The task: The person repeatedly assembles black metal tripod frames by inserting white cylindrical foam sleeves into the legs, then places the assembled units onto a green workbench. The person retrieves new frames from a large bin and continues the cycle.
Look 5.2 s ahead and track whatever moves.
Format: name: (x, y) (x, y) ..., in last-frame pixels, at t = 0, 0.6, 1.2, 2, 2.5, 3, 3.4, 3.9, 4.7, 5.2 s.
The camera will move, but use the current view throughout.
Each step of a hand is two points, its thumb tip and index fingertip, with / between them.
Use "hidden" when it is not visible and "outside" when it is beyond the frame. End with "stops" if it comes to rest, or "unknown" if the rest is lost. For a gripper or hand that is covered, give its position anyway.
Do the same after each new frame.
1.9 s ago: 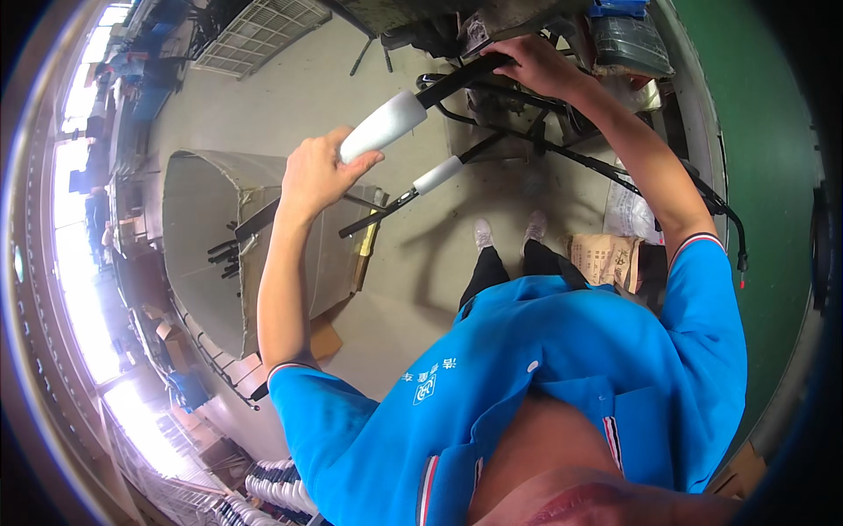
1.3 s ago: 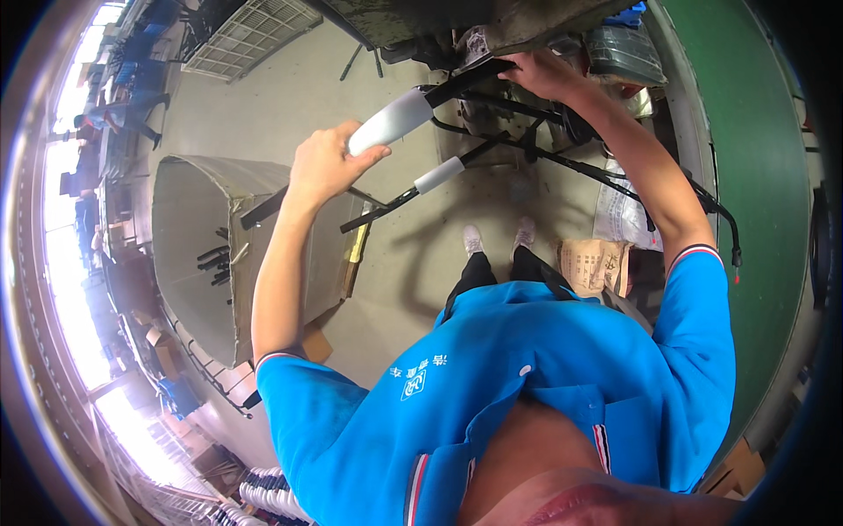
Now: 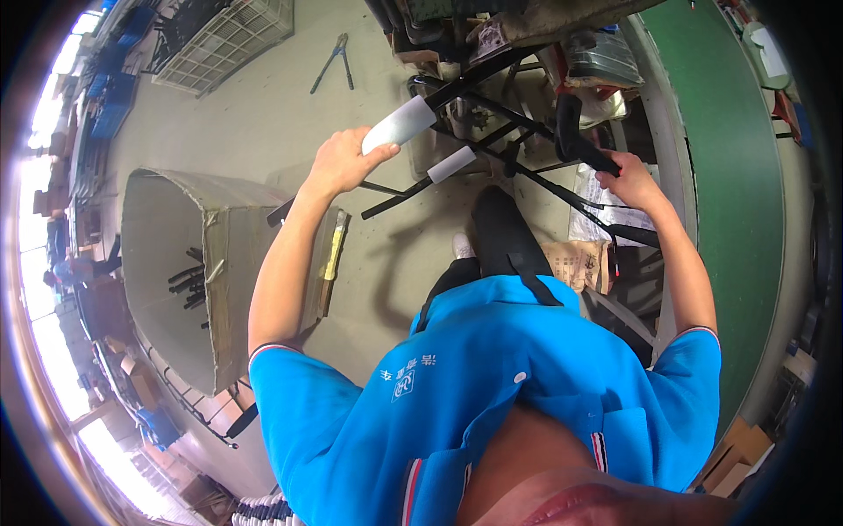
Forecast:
black frame assembly with white foam sleeves: (494, 138) (493, 138) (492, 146) (393, 289) (319, 396) (311, 363) (438, 269) (437, 239) (447, 216) (441, 203)
left hand: (396, 150)/(375, 150) (394, 151)/(374, 151) (382, 144)/(357, 139) (269, 338)/(257, 326) (280, 439)/(294, 399) (286, 403)/(291, 398) (379, 353)/(373, 350) (402, 337)/(393, 331) (393, 309)/(393, 309) (406, 309)/(404, 320)
right hand: (601, 179)/(594, 152) (601, 178)/(594, 155) (621, 174)/(619, 166) (478, 265)/(469, 251) (612, 226)/(612, 163) (413, 422)/(374, 397) (466, 75)/(470, 73) (430, 49)/(432, 45) (474, 55)/(480, 64) outside

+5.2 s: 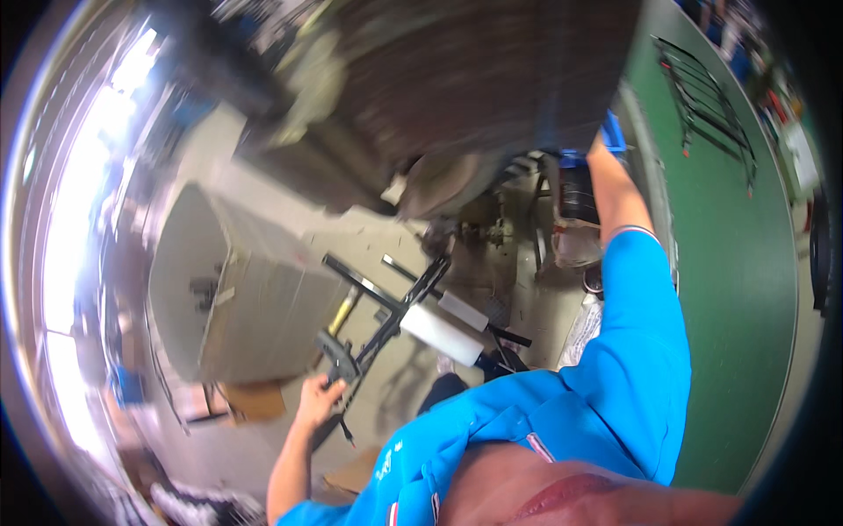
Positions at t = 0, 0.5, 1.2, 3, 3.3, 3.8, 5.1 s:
black frame assembly with white foam sleeves: (402, 316) (398, 312) (375, 264) (377, 281) (388, 276) stops
left hand: (344, 384)/(341, 392) (354, 362)/(350, 371) (332, 292)/(320, 306) (341, 289)/(335, 301) stops
right hand: (574, 118)/(575, 117) (450, 324)/(459, 323) (429, 275)/(443, 270) (442, 268)/(453, 263) (450, 274)/(459, 270) (434, 224)/(439, 217) (441, 260)/(430, 220)

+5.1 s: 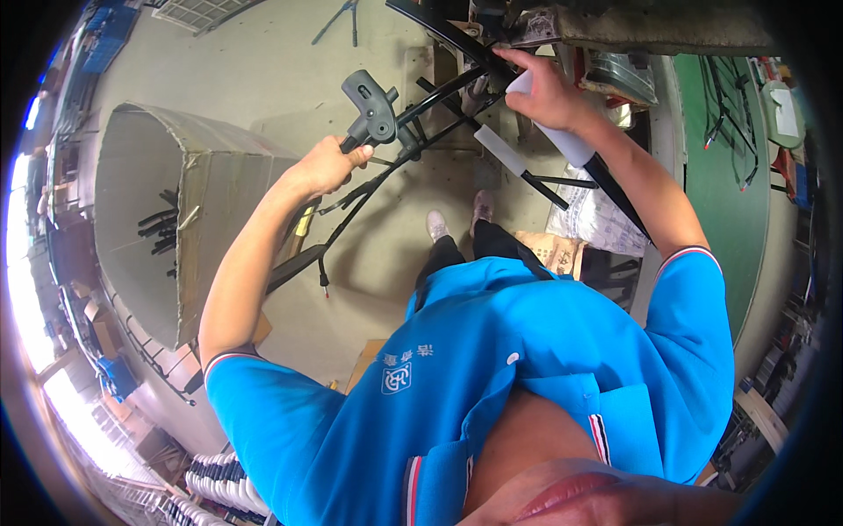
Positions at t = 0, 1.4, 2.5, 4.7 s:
left hand: (373, 152)/(358, 170) (376, 151)/(362, 170) (375, 148)/(361, 167) (648, 470)/(668, 459)
right hand: (514, 100)/(495, 53) (513, 97)/(509, 42) (548, 118)/(549, 87) unknown

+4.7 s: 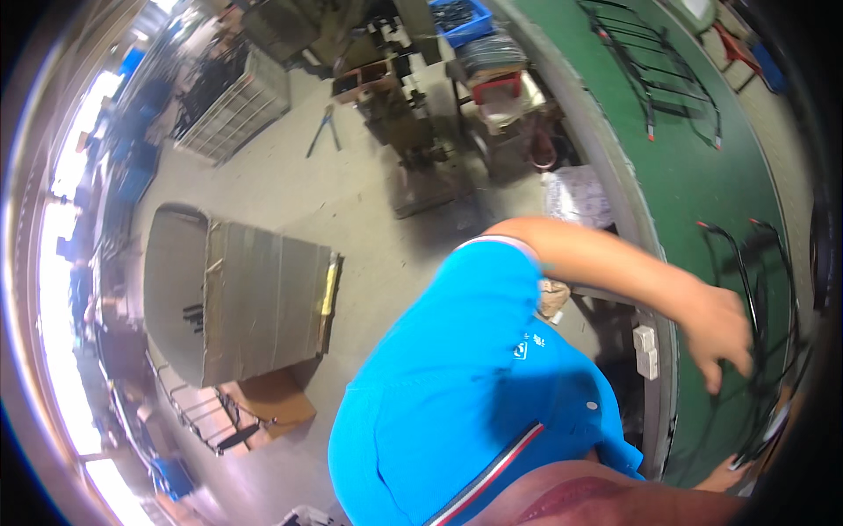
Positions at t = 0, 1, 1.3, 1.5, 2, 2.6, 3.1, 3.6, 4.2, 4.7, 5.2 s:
black looped frame with red tips: (652, 66) (652, 66) (652, 66) (652, 66) (652, 66) (672, 109) (636, 173) (504, 173) (488, 146) (475, 144) (461, 128)
left hand: (710, 381)/(737, 352) (337, 98)/(336, 99) (318, 115)/(317, 114) (324, 100)/(323, 101) (344, 107)/(343, 107) (392, 168)/(393, 162) (490, 79)/(487, 59) (327, 95)/(335, 113) (338, 84)/(341, 91) (346, 104)/(351, 102) (253, 199)/(249, 198)

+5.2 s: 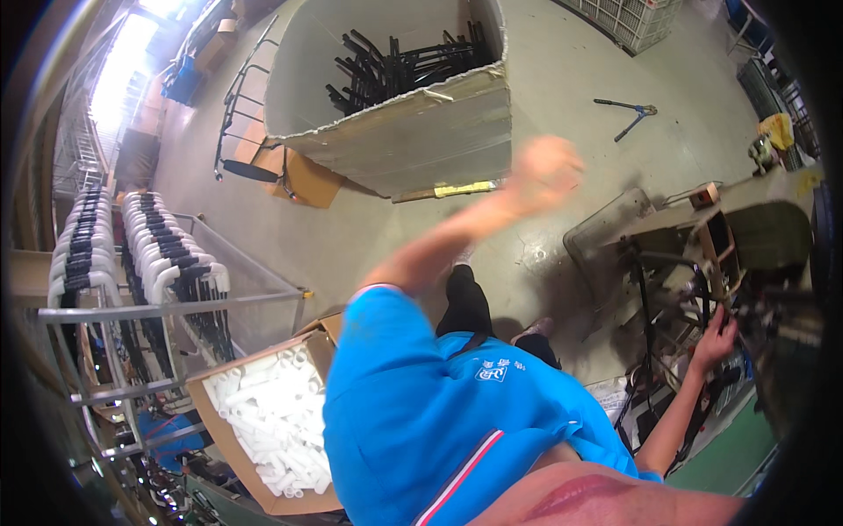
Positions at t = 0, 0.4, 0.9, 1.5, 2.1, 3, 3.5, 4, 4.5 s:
black H-shaped tube frame: hidden hidden hidden (423, 98) (439, 25) (588, 346) (411, 399) (406, 443) (411, 481)
left hand: (573, 174)/(573, 166) (414, 104)/(407, 104) (478, 84)/(470, 80) (433, 95)/(435, 92) (406, 46)/(398, 48) (533, 267)/(565, 254) (435, 397)/(453, 400) (411, 451)/(409, 433) (404, 473)/(411, 459)
right hand: (720, 308)/(726, 307) (713, 339)/(718, 357) (576, 293)/(579, 293) (481, 85)/(479, 76) (448, 88)/(454, 79) (435, 430)/(466, 440) (335, 478)/(338, 488) (341, 456)/(337, 457) outside

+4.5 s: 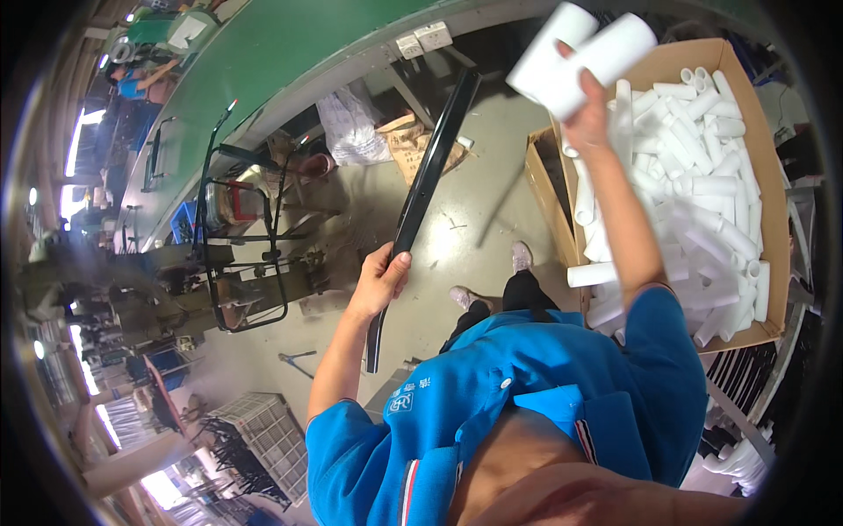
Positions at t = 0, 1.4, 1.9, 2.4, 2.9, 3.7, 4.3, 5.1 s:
black H-shaped tube frame: (415, 224) (282, 339) (321, 342) (322, 327) (284, 359) (251, 346) (247, 342) (249, 352)
white foam sleeve: (603, 63) (193, 344) (220, 360) (293, 334) (268, 349) (216, 338) stops
white foam sleeve: (551, 50) (271, 134) (260, 249) (303, 264) (272, 319) (238, 313) (237, 311) (241, 322)
left hand: (407, 254)/(402, 270) (206, 401)/(248, 394) (245, 378)/(262, 368) (326, 354)/(318, 356) (283, 373)/(283, 380) (225, 352)/(235, 365) (228, 353)/(237, 366) (222, 359)/(231, 371)
right hand: (587, 76)/(562, 55) (274, 157)/(278, 161) (267, 270)/(273, 280) (290, 349)/(298, 350) (249, 288)/(241, 294) (215, 293)/(213, 297) (217, 301)/(214, 309) (222, 298)/(218, 308)

